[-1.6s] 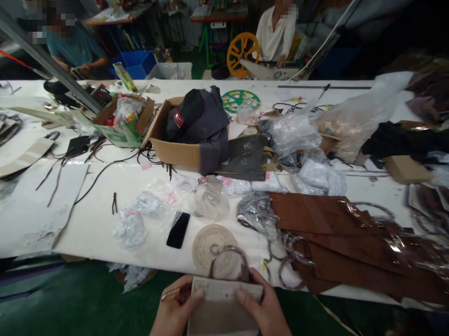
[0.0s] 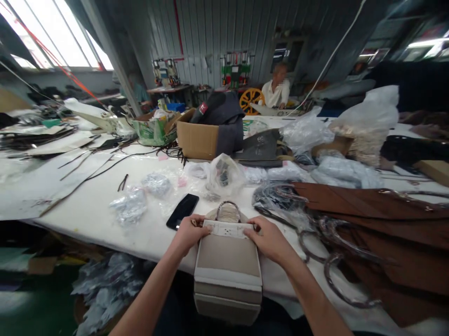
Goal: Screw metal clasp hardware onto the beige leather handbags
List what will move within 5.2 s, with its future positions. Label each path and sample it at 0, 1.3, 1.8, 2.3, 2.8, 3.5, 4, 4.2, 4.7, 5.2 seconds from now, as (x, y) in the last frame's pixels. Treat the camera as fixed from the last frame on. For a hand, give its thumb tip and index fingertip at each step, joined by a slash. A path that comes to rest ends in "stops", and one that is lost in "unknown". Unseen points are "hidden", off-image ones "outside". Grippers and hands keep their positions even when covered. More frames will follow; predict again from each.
beige leather handbag: (228, 264) (229, 260) (228, 247) (228, 252) (229, 253) (228, 255) (229, 259) (229, 261) (228, 273) (229, 274)
silver clasp plate: hidden hidden hidden hidden hidden hidden hidden (211, 190) (226, 226) (228, 238)
left hand: (212, 228)/(211, 221) (207, 243)/(215, 235) (210, 242)/(214, 234) (210, 244)/(215, 236) (213, 238)/(214, 236) (211, 242)/(215, 236) unknown
right hand: (246, 228)/(245, 225) (249, 239)/(241, 228) (246, 237)/(241, 227) (248, 224)/(245, 216) (215, 201)/(210, 192) (215, 202)/(207, 201) (212, 195)/(211, 196) (212, 193)/(209, 195) (228, 224)/(226, 226) (231, 237)/(228, 240)

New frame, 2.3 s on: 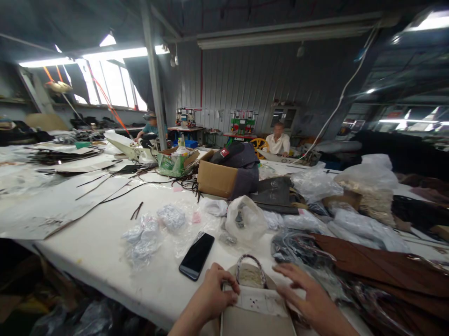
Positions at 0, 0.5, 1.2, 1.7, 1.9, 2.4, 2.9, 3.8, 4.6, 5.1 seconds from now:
beige leather handbag: (256, 317) (256, 320) (255, 322) (257, 329) (257, 332) outside outside outside outside outside
silver clasp plate: hidden hidden hidden hidden (230, 231) (255, 279) (255, 297) (254, 300) stops
right hand: (278, 280)/(272, 269) (238, 245)/(232, 234) (237, 246)/(227, 243) (231, 237)/(229, 237) (231, 234)/(227, 236) (258, 277)/(254, 279) (259, 295)/(256, 299) (260, 296)/(254, 304) (261, 313)/(256, 312) (318, 299)/(304, 287)

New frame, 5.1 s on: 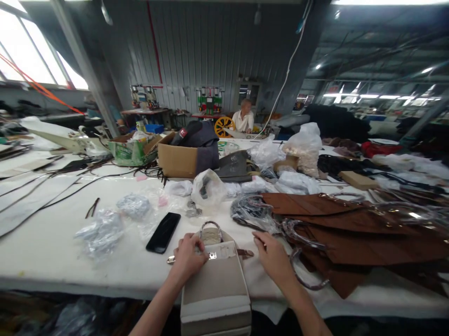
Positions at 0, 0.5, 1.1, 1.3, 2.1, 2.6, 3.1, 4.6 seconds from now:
beige leather handbag: (214, 282) (212, 290) (211, 287) (210, 290) (210, 287) (208, 288) (212, 290) (210, 297)
dark metal hand tool: (247, 224) (239, 219) (215, 245) (212, 249) (208, 252) (203, 251) (208, 250) (212, 259)
left hand: (202, 256)/(201, 252) (203, 257)/(200, 252) (203, 256)/(205, 247) (203, 256)/(204, 243) (201, 256)/(204, 246) (201, 256)/(204, 246) (203, 255)/(205, 246) (197, 264)/(198, 250)
right hand: (255, 239)/(248, 233) (242, 214)/(244, 212) (213, 220)/(219, 239) (212, 223)/(218, 243) (213, 227)/(219, 251) (205, 220)/(212, 240) (207, 210)/(217, 226) (215, 235)/(219, 258)

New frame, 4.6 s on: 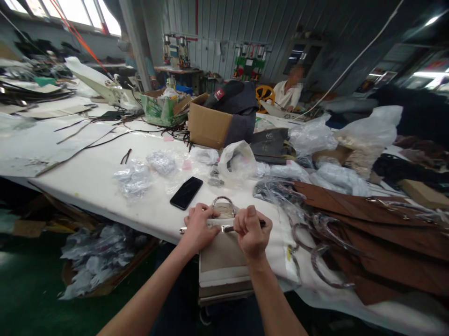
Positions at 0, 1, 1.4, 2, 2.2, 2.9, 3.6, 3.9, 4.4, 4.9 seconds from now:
dark metal hand tool: (239, 227) (224, 216) (217, 218) (246, 235) (250, 238) (248, 239) (236, 230) (230, 227) (239, 227) (244, 228)
left hand: (216, 226)/(218, 215) (215, 228)/(217, 219) (213, 228)/(216, 220) (218, 226)/(214, 215) (224, 229)/(221, 223) (228, 237)/(230, 227) (225, 239)/(225, 229) (225, 238)/(225, 230) (230, 240)/(228, 232) (228, 242)/(228, 235)
right hand: (248, 207)/(246, 229) (226, 173)/(235, 190) (217, 184)/(227, 204) (277, 206)/(273, 231) (284, 211)/(277, 234) (276, 211)/(272, 235) (257, 213)/(256, 236) (246, 211)/(250, 234) (250, 206)/(252, 228) (272, 202)/(268, 226)

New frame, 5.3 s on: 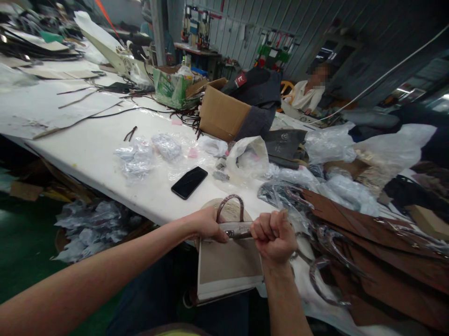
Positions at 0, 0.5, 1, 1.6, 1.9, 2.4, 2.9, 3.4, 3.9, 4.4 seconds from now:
dark metal hand tool: (246, 235) (234, 226) (244, 238) (239, 231) (243, 221) (237, 227) (243, 231) (246, 240) (277, 215) (267, 204)
left hand: (227, 242)/(227, 236) (226, 241)/(230, 229) (227, 241)/(228, 234) (225, 241)/(224, 235) (228, 241)/(228, 235) (227, 241)/(227, 234) (227, 240)/(226, 235) (231, 234)/(227, 228) (233, 236)/(230, 226) (228, 239)/(228, 229)
right hand: (283, 210)/(276, 236) (240, 179)/(247, 200) (296, 232)/(279, 256) (274, 208)/(269, 235) (269, 184)/(269, 211) (262, 189)/(262, 217) (271, 216)/(264, 242) (265, 214)/(258, 243) (267, 176)/(272, 195) (250, 230)/(241, 215)

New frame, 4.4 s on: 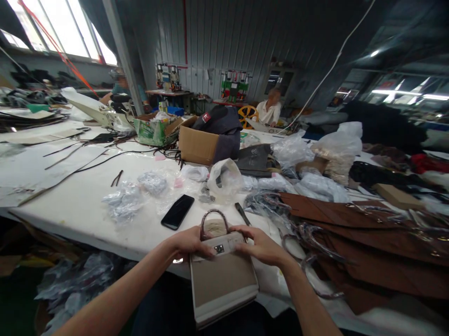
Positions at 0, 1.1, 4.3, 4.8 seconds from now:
beige leather handbag: (222, 276) (219, 282) (219, 246) (216, 261)
silver clasp plate: (219, 249) (218, 257) (214, 241) (214, 241)
left hand: (216, 259)/(219, 250) (195, 261)/(198, 259) (197, 238)/(199, 239) (195, 240)/(198, 239)
right hand: (235, 245)/(228, 233) (235, 254)/(232, 243) unknown

